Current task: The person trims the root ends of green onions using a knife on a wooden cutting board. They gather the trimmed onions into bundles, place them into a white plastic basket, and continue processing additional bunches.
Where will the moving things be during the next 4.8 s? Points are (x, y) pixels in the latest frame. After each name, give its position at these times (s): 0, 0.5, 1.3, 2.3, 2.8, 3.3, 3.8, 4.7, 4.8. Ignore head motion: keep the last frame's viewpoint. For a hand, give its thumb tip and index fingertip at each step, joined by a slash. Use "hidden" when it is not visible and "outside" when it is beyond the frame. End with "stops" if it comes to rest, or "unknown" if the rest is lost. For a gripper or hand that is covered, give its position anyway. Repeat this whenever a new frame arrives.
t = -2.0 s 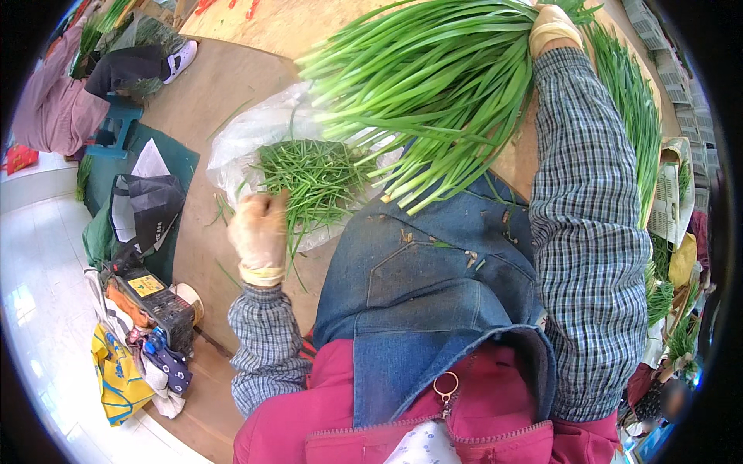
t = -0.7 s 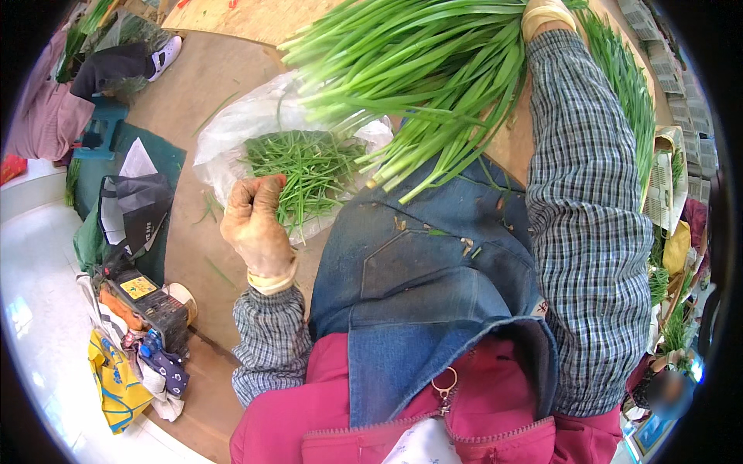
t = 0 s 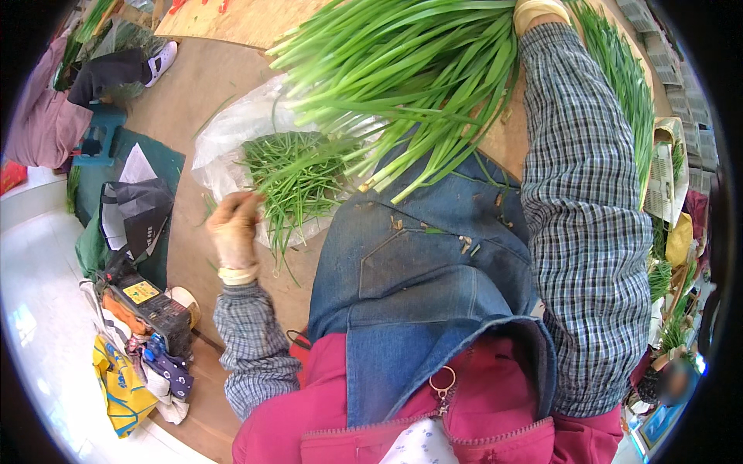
bunch of green onions: hidden hidden (425, 61) (442, 61) (443, 63) (450, 68) (452, 70) (505, 129) (505, 143)
left hand: (254, 198)/(258, 195) (418, 190)/(419, 170) (233, 211)/(228, 209) (357, 147)/(344, 104) (363, 117)/(320, 88) (387, 132)/(370, 119) (360, 147)/(355, 137) (299, 89)/(299, 62) (308, 86)/(325, 80)

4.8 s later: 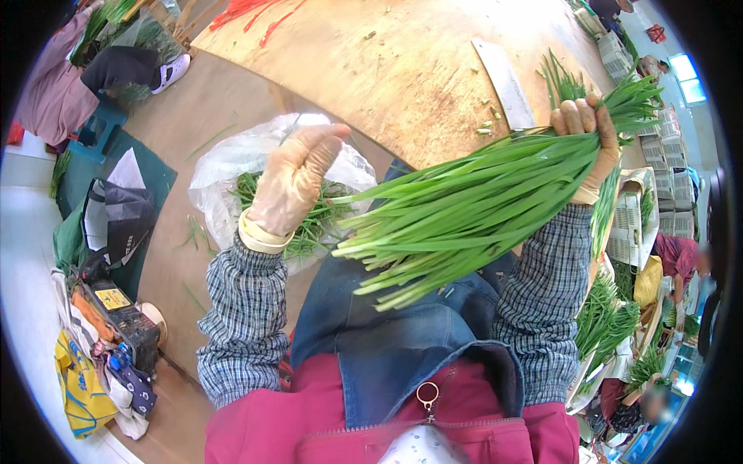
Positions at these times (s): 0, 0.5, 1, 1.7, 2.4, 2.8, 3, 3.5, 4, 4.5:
bunch of green onions: (482, 203) (466, 180) (466, 172) (458, 169) (467, 167) (465, 167) (470, 166) (428, 137) (437, 145) (456, 139)
left hand: (338, 142)/(346, 136) (367, 219)/(371, 198) (295, 200)/(293, 190) (280, 177)/(277, 171) (358, 188)/(355, 190) (329, 154)/(309, 142) (367, 170)/(362, 155) (363, 179)/(368, 171) (395, 171)/(388, 177) (455, 201)/(401, 224)
right hand: (606, 111)/(593, 99) (554, 73)/(548, 73) (555, 84)/(549, 82) (544, 90)/(540, 91) (544, 94)/(539, 97) (549, 83)/(542, 84) (531, 47)/(522, 42) (498, 2)/(484, 4) (482, 245)/(441, 220) (421, 222)/(418, 201)

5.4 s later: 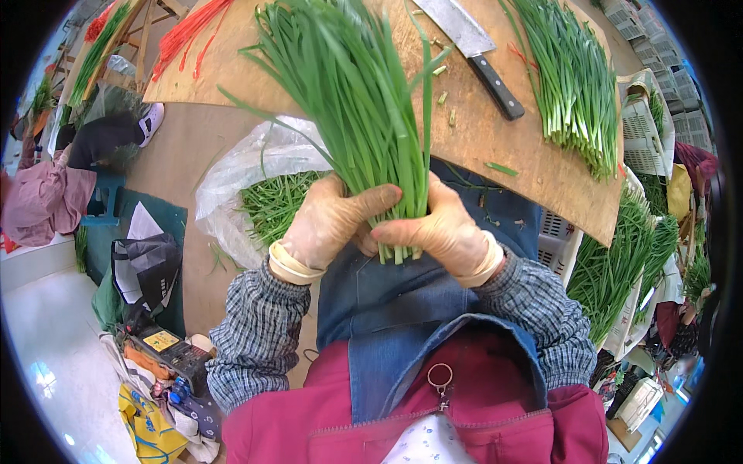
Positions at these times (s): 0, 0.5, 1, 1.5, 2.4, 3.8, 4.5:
bunch of green onions: (360, 110) (368, 116) (357, 105) (364, 93) (410, 147) (436, 225) (436, 220)
left hand: (390, 191)/(387, 183) (398, 190)/(387, 179) (415, 213)/(409, 188) (445, 294)/(441, 238) (437, 255)/(447, 219) (280, 221)/(278, 203) (409, 288)/(414, 244)
right hand: (374, 233)/(382, 175) (407, 222)/(384, 188) (388, 237)/(388, 192) (454, 227)/(444, 183) (483, 269)/(476, 233) (542, 250)/(546, 221) (532, 256)/(547, 226)

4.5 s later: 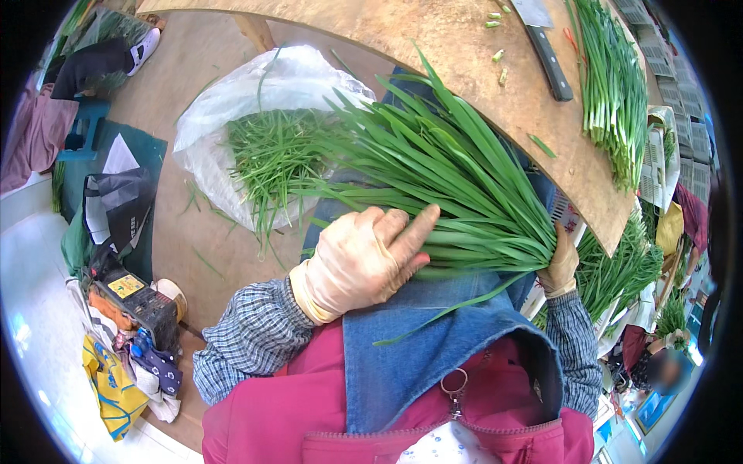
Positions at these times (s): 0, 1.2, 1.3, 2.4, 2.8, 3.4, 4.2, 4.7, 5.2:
bunch of green onions: (441, 186) (458, 192) (458, 192) (395, 187) (393, 194) (408, 187) stops
left hand: (417, 258)/(437, 207) (411, 165)/(415, 136) (415, 166)/(417, 138) (253, 168)/(252, 166) (197, 159)/(186, 143) (331, 204)/(328, 171) (257, 192)/(254, 171) (241, 178)/(239, 158) (279, 120)/(283, 95)
right hand: (534, 245)/(558, 219) (533, 244)/(556, 218) (533, 245)/(556, 218) (538, 221)/(535, 193) (541, 226)/(539, 201) (541, 226)/(541, 200) (537, 227)/(541, 199) (540, 226)/(543, 200) (546, 229)/(547, 202)

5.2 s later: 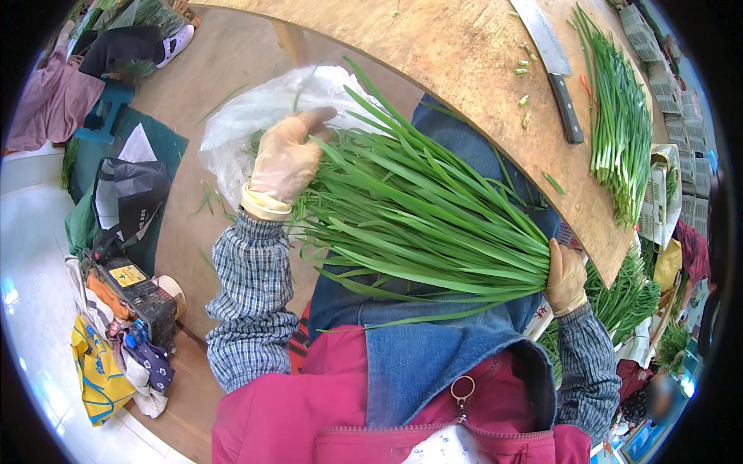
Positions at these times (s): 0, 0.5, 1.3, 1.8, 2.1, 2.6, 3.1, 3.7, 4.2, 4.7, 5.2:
bunch of green onions: (424, 215) (422, 213) (451, 294) (398, 190) (453, 176) (453, 183) (468, 184) (470, 195) (472, 189) (472, 191) (463, 190)
left hand: (322, 136)/(328, 112) (320, 136)/(321, 132) (504, 201)/(504, 190) (222, 131)/(219, 106) (256, 198)/(256, 187) (279, 191)/(278, 177) (457, 124)/(441, 101) (478, 136)/(456, 132) (475, 129)/(466, 132) (464, 139)/(466, 133) (353, 144)/(354, 149)
right hand: (550, 261)/(553, 237) (552, 262)/(553, 238) (541, 299)/(541, 276) (511, 272)/(521, 223) (509, 314)/(505, 273) (514, 317)/(503, 264) (513, 318)/(504, 257) (512, 317)/(505, 259) (511, 319)/(506, 261) (511, 317)/(507, 261) (520, 313)/(522, 277)

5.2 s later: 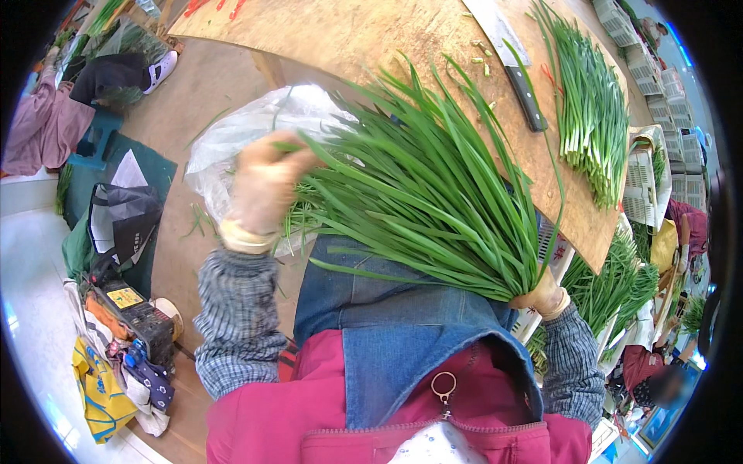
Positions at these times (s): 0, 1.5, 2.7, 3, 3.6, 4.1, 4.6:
bunch of green onions: (435, 191) (444, 190) (453, 198) stops
left hand: (313, 156)/(316, 160) (215, 154)/(216, 145) (349, 180)/(349, 179) (339, 185)/(339, 173) (319, 171)/(314, 172) (379, 209)/(384, 189) (397, 219)/(391, 206)
right hand: (507, 307)/(504, 271) (523, 304)/(506, 258) (519, 325)/(499, 268) stops

